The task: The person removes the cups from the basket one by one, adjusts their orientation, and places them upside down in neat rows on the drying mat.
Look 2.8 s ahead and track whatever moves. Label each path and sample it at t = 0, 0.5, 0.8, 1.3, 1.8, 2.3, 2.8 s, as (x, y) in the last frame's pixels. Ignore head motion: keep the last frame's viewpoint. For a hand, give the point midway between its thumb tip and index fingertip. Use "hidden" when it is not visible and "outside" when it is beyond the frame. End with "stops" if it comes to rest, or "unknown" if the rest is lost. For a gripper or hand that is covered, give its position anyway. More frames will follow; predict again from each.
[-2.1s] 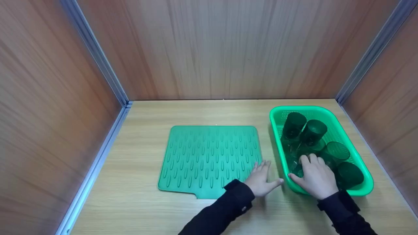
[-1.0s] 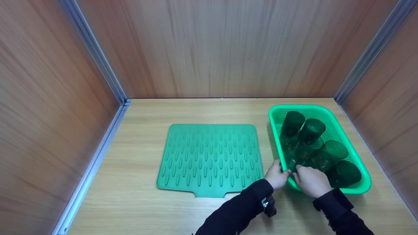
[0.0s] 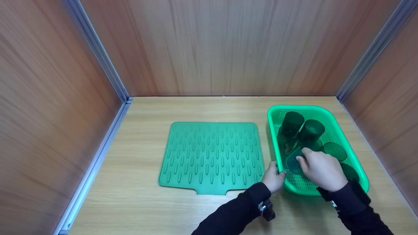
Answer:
teal blue translucent cup: (297, 161) (289, 139) (272, 143) (256, 152) (245, 152) (233, 142) (206, 124)
left hand: (280, 167) (265, 155) (249, 140) (244, 141) (236, 141) (228, 131) (204, 114)
right hand: (299, 160) (297, 146) (278, 150) (258, 160) (247, 159) (245, 161) (244, 175)

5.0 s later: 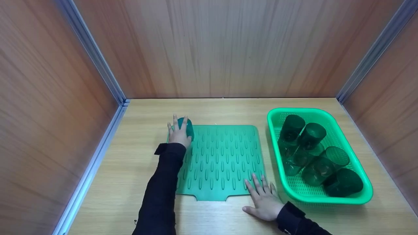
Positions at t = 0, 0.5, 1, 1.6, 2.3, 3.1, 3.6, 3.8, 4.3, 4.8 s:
pale pink translucent cup: (296, 161) (296, 161) (296, 161) (296, 161) (296, 161) (293, 163) (293, 159) (294, 150) (281, 145) (265, 155)
left hand: (186, 126) (204, 127) (231, 144) (246, 162) (278, 171) (283, 174) (283, 175) (283, 175) (266, 156) (247, 143)

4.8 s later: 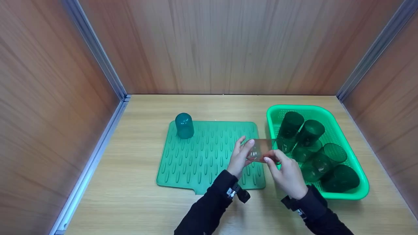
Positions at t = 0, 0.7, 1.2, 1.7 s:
pale pink translucent cup: (263, 150) (249, 152) (243, 148) (229, 136)
left hand: (245, 138) (240, 142) (235, 137) (228, 130)
right hand: (262, 158) (250, 162) (248, 163) (243, 181)

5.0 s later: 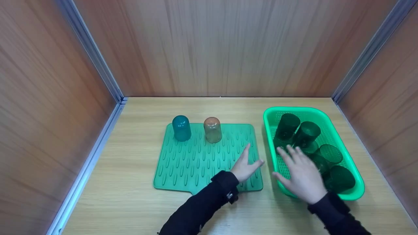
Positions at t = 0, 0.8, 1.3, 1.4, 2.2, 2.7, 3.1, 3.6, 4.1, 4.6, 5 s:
amber translucent cup: (317, 165) (310, 172) (309, 170) (308, 170) (288, 153) (269, 153) (255, 155) (248, 158) (245, 158) (243, 147) (243, 138)
left hand: (253, 150) (275, 165) (277, 168) (277, 168) (276, 167) (258, 152) (243, 148) (238, 147) (238, 146) (239, 136) (239, 129)
right hand: (273, 161) (304, 170) (301, 169) (301, 168) (286, 153) (271, 154) (255, 159) (246, 164) (246, 173) (244, 190) (244, 194)

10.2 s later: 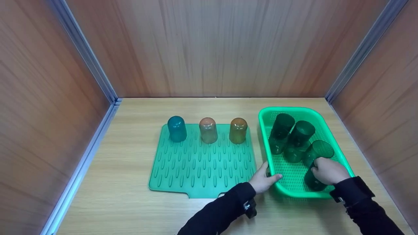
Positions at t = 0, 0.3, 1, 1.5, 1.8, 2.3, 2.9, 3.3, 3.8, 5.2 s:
dark smoky gray cup: (319, 177) (305, 167) (274, 150) (256, 158) (251, 162) (239, 163) (209, 160) (193, 155) (176, 148) (176, 145)
left hand: (274, 166) (274, 167) (259, 157) (240, 147) (239, 152) (228, 152) (204, 149) (192, 146) (178, 139) (181, 134)
right hand: (313, 171) (306, 163) (277, 154) (261, 163) (254, 166) (243, 169) (238, 174) (236, 181) (234, 186) (235, 188)

